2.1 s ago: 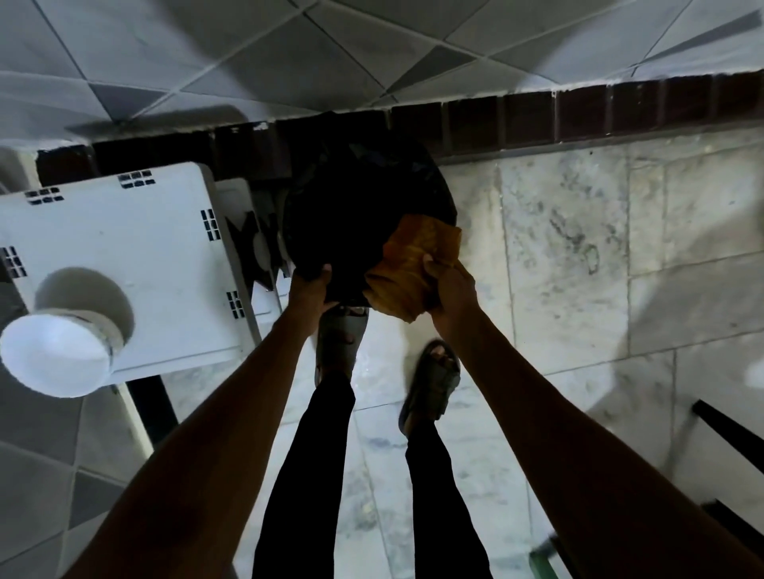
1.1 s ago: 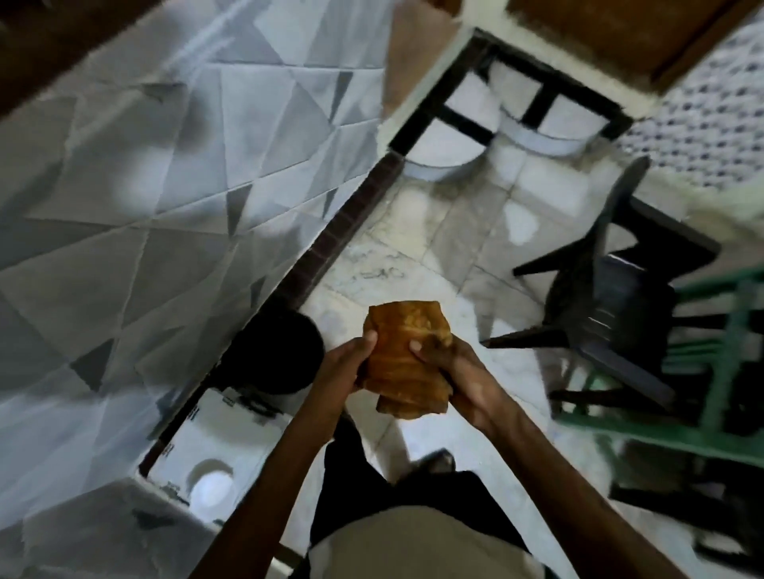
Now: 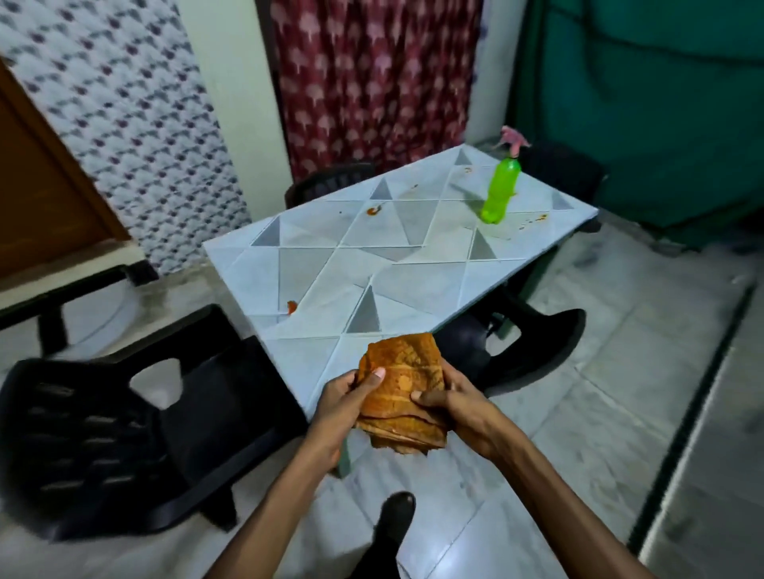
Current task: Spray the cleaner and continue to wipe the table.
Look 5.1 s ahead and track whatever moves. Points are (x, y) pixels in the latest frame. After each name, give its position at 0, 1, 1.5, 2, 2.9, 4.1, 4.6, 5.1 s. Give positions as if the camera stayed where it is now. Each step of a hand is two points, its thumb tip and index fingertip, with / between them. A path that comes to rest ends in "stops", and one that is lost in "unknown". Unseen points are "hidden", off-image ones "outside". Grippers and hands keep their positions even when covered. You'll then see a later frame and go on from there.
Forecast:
folded orange cloth: (402, 392) (624, 226) (593, 180) (568, 179) (485, 235) (416, 262) stops
left hand: (384, 372)/(386, 378) (599, 207)/(594, 211) (555, 178)/(561, 174) (550, 164)/(553, 171) (490, 237)/(477, 234) (507, 235)/(489, 242) (521, 242)/(495, 245) (489, 232)/(489, 227)
right hand: (408, 397)/(408, 356) (637, 225)/(628, 210) (606, 175)/(591, 167) (586, 169)/(560, 171) (490, 224)/(477, 215) (509, 227)/(509, 223) (521, 175)/(503, 157) (495, 141)/(489, 140)

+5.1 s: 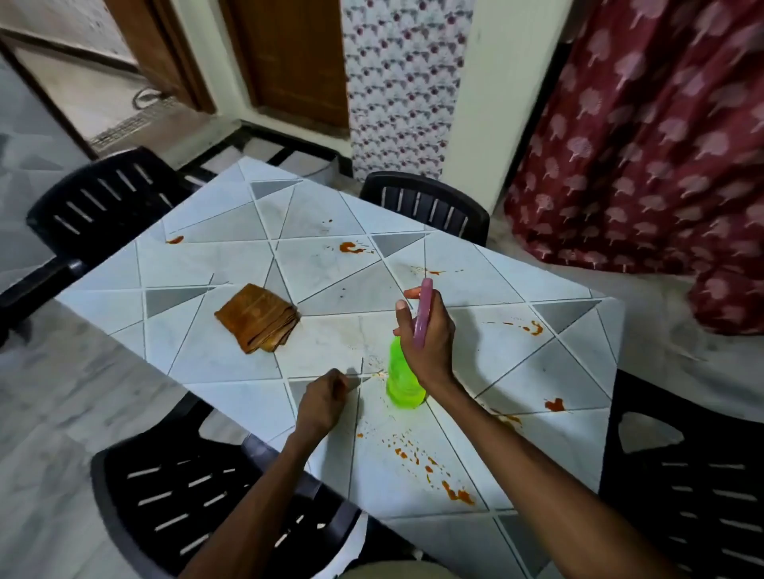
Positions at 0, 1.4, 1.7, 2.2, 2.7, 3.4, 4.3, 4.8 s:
green spray bottle with pink trigger: (411, 362) (547, 429) (486, 395) (384, 350) (439, 418) outside (376, 497) (351, 544)
left hand: (342, 394)/(344, 389) (471, 377)/(475, 336) (426, 353)/(424, 320) (357, 331)/(345, 302) (380, 340)/(366, 311) (476, 437)/(466, 393) (328, 427)/(316, 387) (303, 439)/(289, 403)
right hand: (399, 299)/(408, 292) (581, 357)/(584, 338) (513, 319)/(513, 303) (390, 277)/(388, 267) (442, 337)/(435, 326) (618, 498)/(612, 458) (371, 396)/(368, 384) (339, 444)/(339, 411)

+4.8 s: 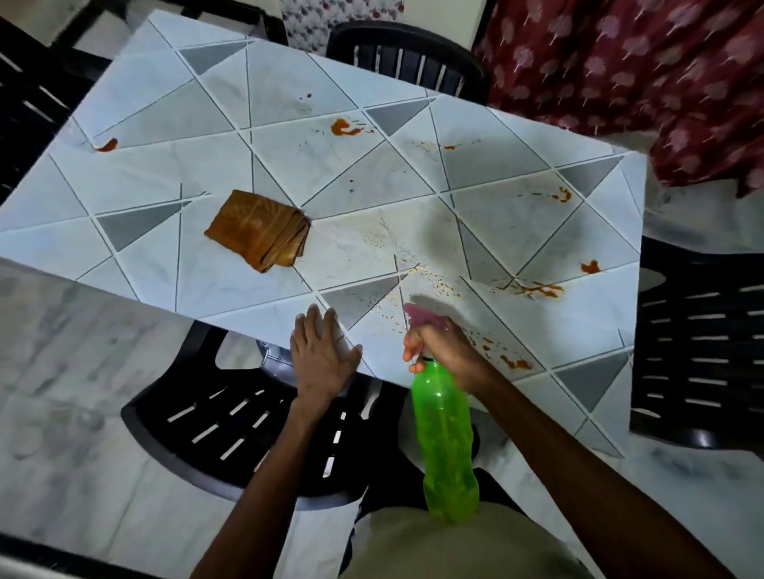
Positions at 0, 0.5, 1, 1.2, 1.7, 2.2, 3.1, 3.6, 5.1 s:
folded orange cloth: (258, 229) (258, 229) (258, 229) (258, 229) (258, 229) (258, 229) (258, 229) (258, 229) (278, 232)
green spray bottle with pink trigger: (443, 426) (563, 465) outside outside (609, 563) (479, 475) (340, 206) (214, 96) (209, 102)
left hand: (360, 347)/(330, 315) (447, 359)/(422, 319) (487, 397)/(454, 360) (483, 404)/(447, 371) (429, 398)/(390, 372) (339, 358)/(286, 326) (295, 300)/(236, 274) (265, 279)/(212, 260) (212, 242)/(238, 249)
right hand: (412, 342)/(398, 312) (572, 375)/(580, 338) (649, 470)/(640, 425) (653, 493)/(630, 445) (553, 469)/(516, 415) (410, 405)/(379, 368) (303, 132)/(286, 97) (151, 11)/(163, 21) (286, 224)/(279, 211)

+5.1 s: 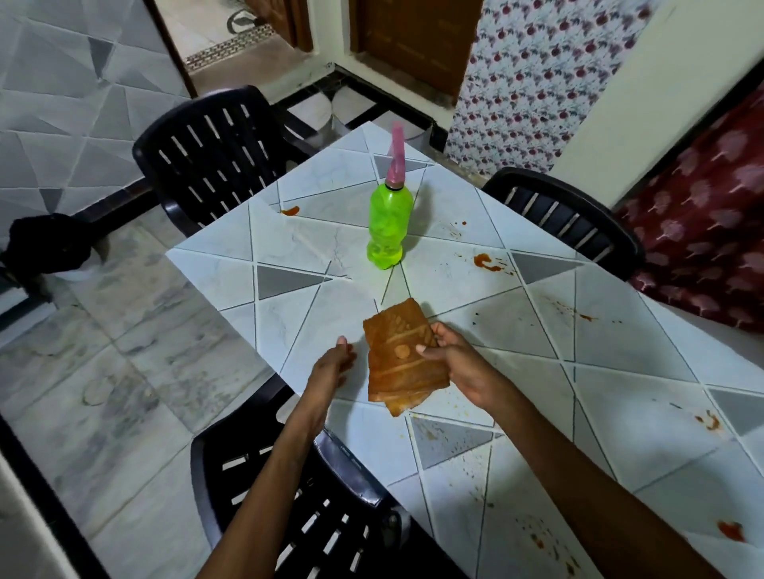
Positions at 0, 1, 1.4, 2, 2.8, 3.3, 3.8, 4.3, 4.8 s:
folded orange cloth: (403, 355) outside outside outside outside outside outside outside outside
left hand: (343, 339)/(359, 350) outside outside (738, 474)/(716, 448) (708, 412)/(698, 365) (706, 412)/(696, 364) (706, 412)/(692, 363) (706, 412)/(692, 361) (712, 416)/(697, 363)
right hand: (414, 350)/(412, 336) outside/(763, 569) outside outside outside (751, 392)/outside (753, 407)/outside outside (758, 457)/outside

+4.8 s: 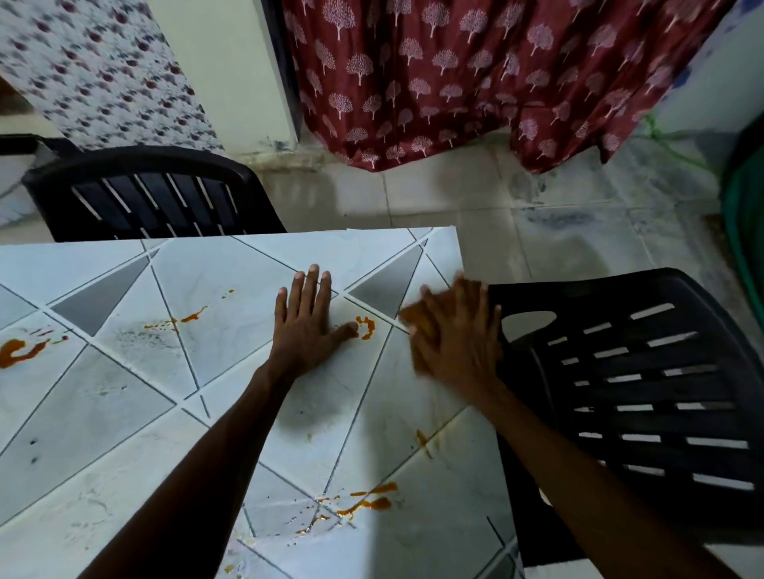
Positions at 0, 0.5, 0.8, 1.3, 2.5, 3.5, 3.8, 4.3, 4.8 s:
folded orange cloth: (449, 327) (436, 356) (408, 261) (405, 298) (354, 267) (263, 349) (178, 284) (192, 268) (198, 276)
left hand: (356, 323)/(324, 272) (321, 312)/(315, 273) (270, 315)/(275, 291) (236, 311)/(245, 317) (201, 354)/(187, 320) (102, 376)/(93, 344) (74, 394)/(62, 363) (53, 409)/(46, 372) (31, 411)/(32, 369)
right hand: (412, 328)/(425, 286) (395, 376)/(411, 321) (368, 254)/(399, 224) (361, 295)/(404, 261) (310, 270)/(344, 235) (249, 392)/(234, 333) (142, 307)/(161, 260) (148, 284)/(181, 241) (162, 297)/(183, 248)

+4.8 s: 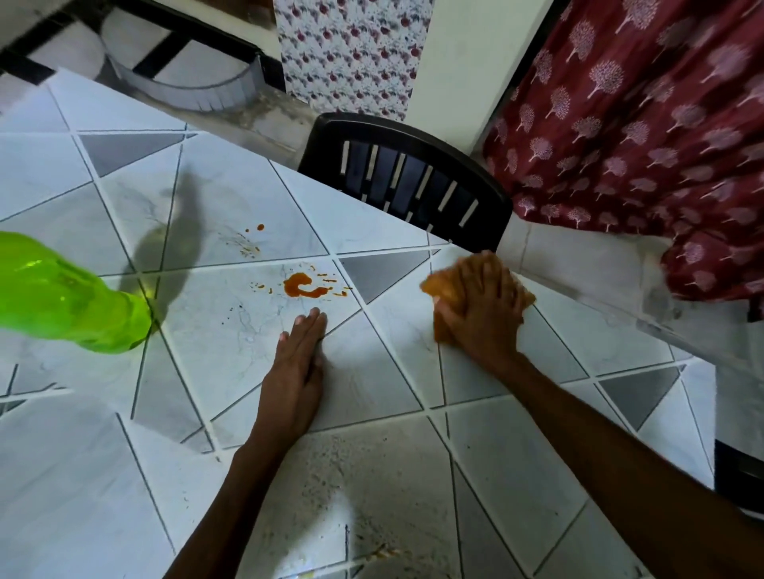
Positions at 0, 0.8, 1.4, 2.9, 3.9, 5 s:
folded orange cloth: (475, 298) (358, 286) (328, 336) (459, 376) (603, 506) (679, 508)
left hand: (315, 356)/(323, 316) (282, 367)/(267, 332) (263, 384)/(237, 346) (334, 438)/(338, 384) (428, 435)/(423, 394) (562, 527)/(552, 460)
right hand: (439, 303)/(465, 262) (327, 304)/(338, 253) (302, 366)/(299, 310) (420, 385)/(441, 338) (559, 489)/(601, 459) (641, 504)/(677, 467)

